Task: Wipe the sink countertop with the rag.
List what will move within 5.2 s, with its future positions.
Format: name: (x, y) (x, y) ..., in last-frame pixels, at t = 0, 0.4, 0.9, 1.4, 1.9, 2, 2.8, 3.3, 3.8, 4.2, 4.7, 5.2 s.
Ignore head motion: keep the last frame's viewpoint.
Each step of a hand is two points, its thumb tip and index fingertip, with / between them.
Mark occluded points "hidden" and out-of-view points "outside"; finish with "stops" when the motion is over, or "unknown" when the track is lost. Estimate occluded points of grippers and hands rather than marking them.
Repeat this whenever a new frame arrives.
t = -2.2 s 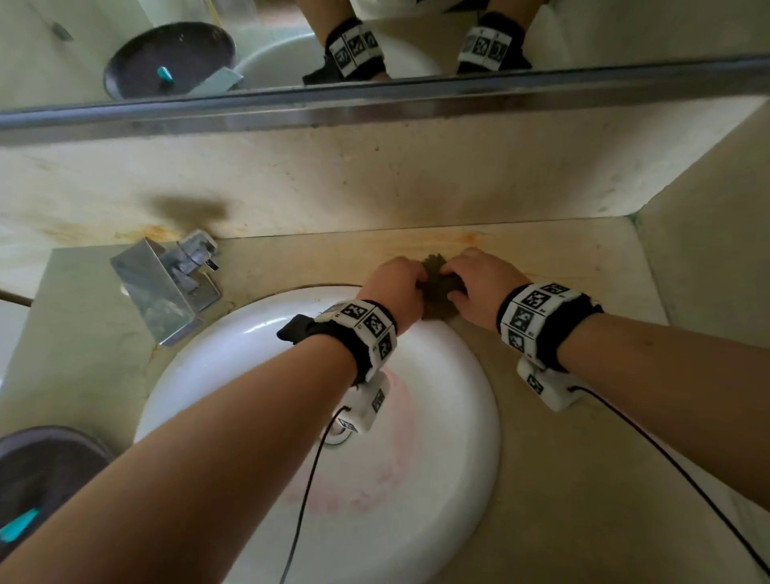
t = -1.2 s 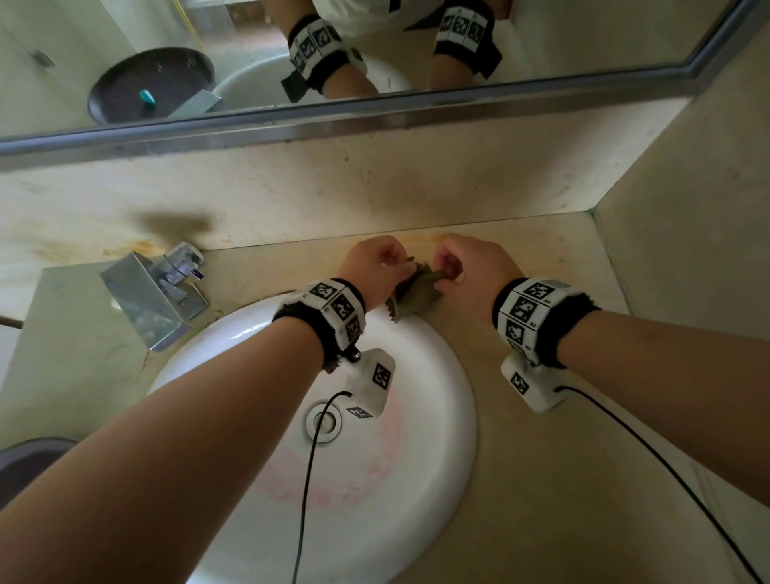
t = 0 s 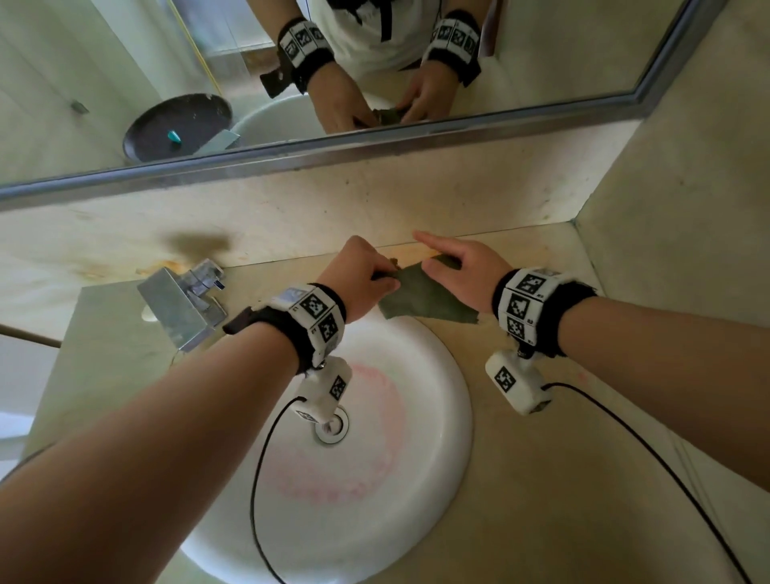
dark green rag: (427, 294) (395, 299) (388, 283) (332, 271) (366, 266) (383, 263) (452, 302) (423, 298) (438, 300) (463, 299) (498, 254) (470, 304)
left hand: (395, 276)/(393, 281) (379, 258)/(371, 261) (372, 308)/(376, 287) (329, 298)/(329, 272) (357, 296)/(369, 259) (384, 296)/(387, 256) (445, 335)/(456, 296) (364, 320)/(372, 289) (369, 321)/(375, 289) (398, 345)/(419, 299) (400, 345)/(418, 298) (420, 364)/(425, 294)
right hand: (421, 261)/(410, 240) (405, 285)/(424, 296) (383, 324)/(384, 290) (322, 329)/(326, 282) (362, 318)/(364, 273) (380, 314)/(381, 270) (445, 366)/(445, 312) (432, 326)/(407, 305) (442, 343)/(415, 308) (459, 346)/(438, 308) (485, 295)/(477, 259) (465, 343)/(444, 310)

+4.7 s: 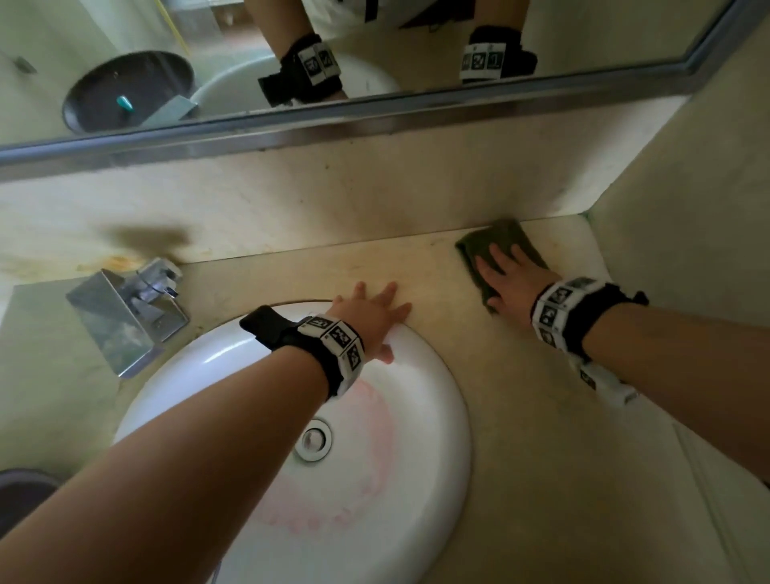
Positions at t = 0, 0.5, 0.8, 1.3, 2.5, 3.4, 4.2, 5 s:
dark green rag: (499, 253) (467, 310) (532, 240) (498, 349) (565, 369) (607, 354) (531, 376) (361, 262)
left hand: (388, 357)/(409, 303) (411, 380)/(417, 298) (407, 379)/(413, 298) (443, 420)/(457, 322) (442, 415)/(436, 322) (437, 412)/(436, 321) (439, 411)/(434, 319) (374, 337)/(339, 265)
right hand: (484, 299)/(475, 257) (462, 354)/(438, 316) (514, 273)/(508, 239) (482, 401)/(460, 353) (550, 414)/(530, 362) (573, 386)/(585, 333) (514, 417)/(498, 366) (367, 322)/(334, 291)

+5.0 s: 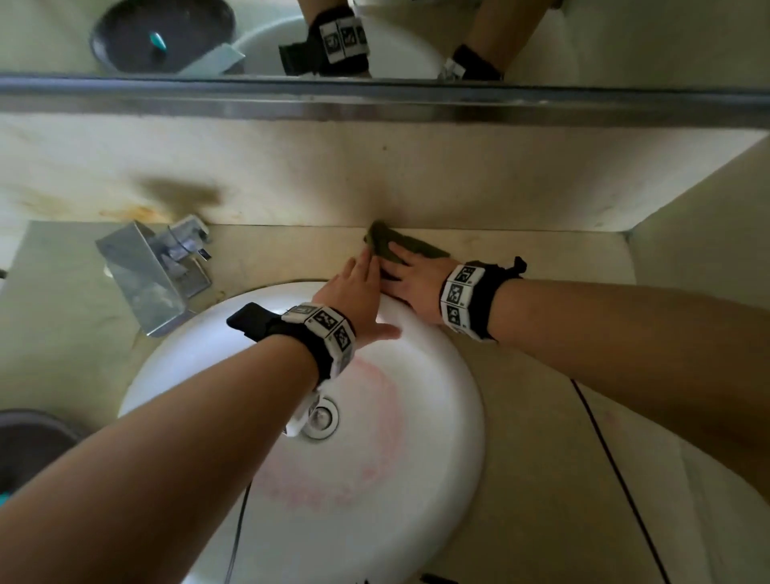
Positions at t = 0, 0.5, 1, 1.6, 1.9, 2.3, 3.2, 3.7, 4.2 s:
dark green rag: (399, 248) (448, 279) (332, 246) (378, 251) (425, 267) (447, 251) (544, 281) (529, 374) (518, 406)
left hand: (402, 327)/(376, 248) (376, 329)/(354, 258) (327, 325)/(297, 262) (349, 323)/(339, 261) (435, 305)/(434, 270) (477, 288)/(474, 247) (549, 319)/(569, 293) (531, 439)/(558, 417) (491, 441)/(498, 419)
right hand: (397, 311)/(366, 274) (458, 324)/(423, 295) (351, 288)/(313, 267) (388, 299)/(350, 273) (444, 309)/(427, 283) (491, 403)/(508, 345) (514, 445)/(523, 379) (544, 428)/(539, 370) (502, 443)/(504, 391)

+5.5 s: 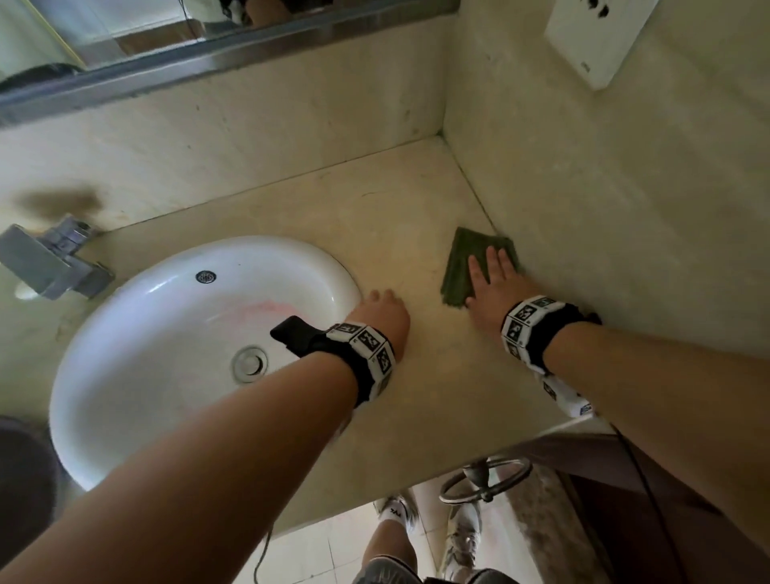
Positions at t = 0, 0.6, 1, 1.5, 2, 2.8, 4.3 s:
dark green rag: (476, 265) (514, 373) (453, 293) (396, 305) (390, 316) (439, 262) (366, 353)
left hand: (383, 346)/(387, 315) (417, 361)/(417, 322) (394, 357)/(412, 307) (355, 328)/(368, 280) (363, 333)/(365, 297) (347, 350)/(361, 297) (303, 367)/(318, 322)
right hand: (467, 299)/(471, 262) (494, 414)/(510, 359) (435, 330)/(448, 284) (390, 342)/(390, 297) (379, 353)/(377, 308) (422, 298)/(434, 254) (382, 344)/(384, 347)

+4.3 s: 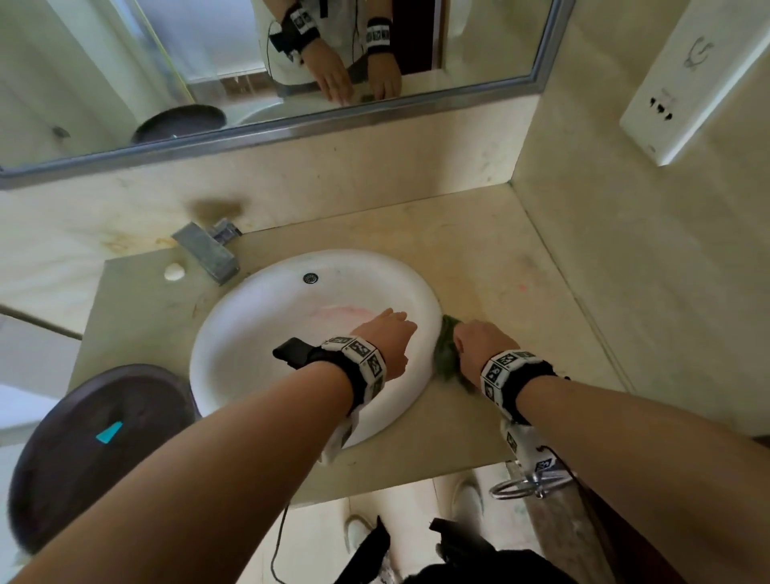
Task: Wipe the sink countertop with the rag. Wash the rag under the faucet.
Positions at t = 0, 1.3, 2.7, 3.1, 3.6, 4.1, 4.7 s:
dark green rag: (449, 352) (247, 315) (250, 292) (257, 290) (260, 293) (256, 295) (247, 299)
left hand: (403, 354)/(414, 321) (256, 305)/(252, 311) (247, 299)/(242, 278) (240, 293)/(245, 291) (234, 284)/(243, 292) (251, 291)/(241, 286) (252, 297)/(230, 285)
right hand: (463, 346)/(464, 348) (250, 235)/(260, 242) (252, 263)/(252, 266) (249, 272)/(258, 283) (251, 278)/(255, 277) (254, 292)/(259, 280) (255, 285)/(242, 279)

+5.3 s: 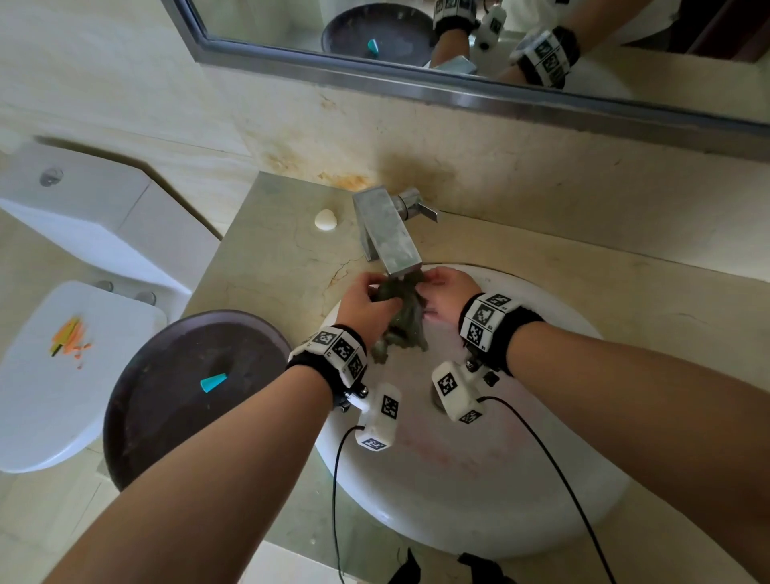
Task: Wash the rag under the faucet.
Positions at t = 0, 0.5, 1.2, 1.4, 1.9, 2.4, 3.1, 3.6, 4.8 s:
dark green rag: (403, 313) (405, 301) (412, 295) (408, 297) (414, 286) (409, 287) (412, 286) (409, 288) (411, 298)
left hand: (402, 300)/(394, 286) (388, 311)/(397, 281) (403, 302)/(412, 285) (399, 306)/(405, 274) (414, 296)/(413, 275) (407, 303)/(415, 280) (409, 287)/(404, 265) (409, 286)/(416, 272) (388, 288)/(399, 283)
right hand: (417, 289)/(413, 283) (398, 307)/(405, 283) (419, 295)/(416, 279) (419, 293)/(419, 281) (395, 319)/(414, 278) (408, 299)/(409, 304) (403, 310)/(398, 307) (398, 304)/(402, 309) (424, 287)/(414, 279)

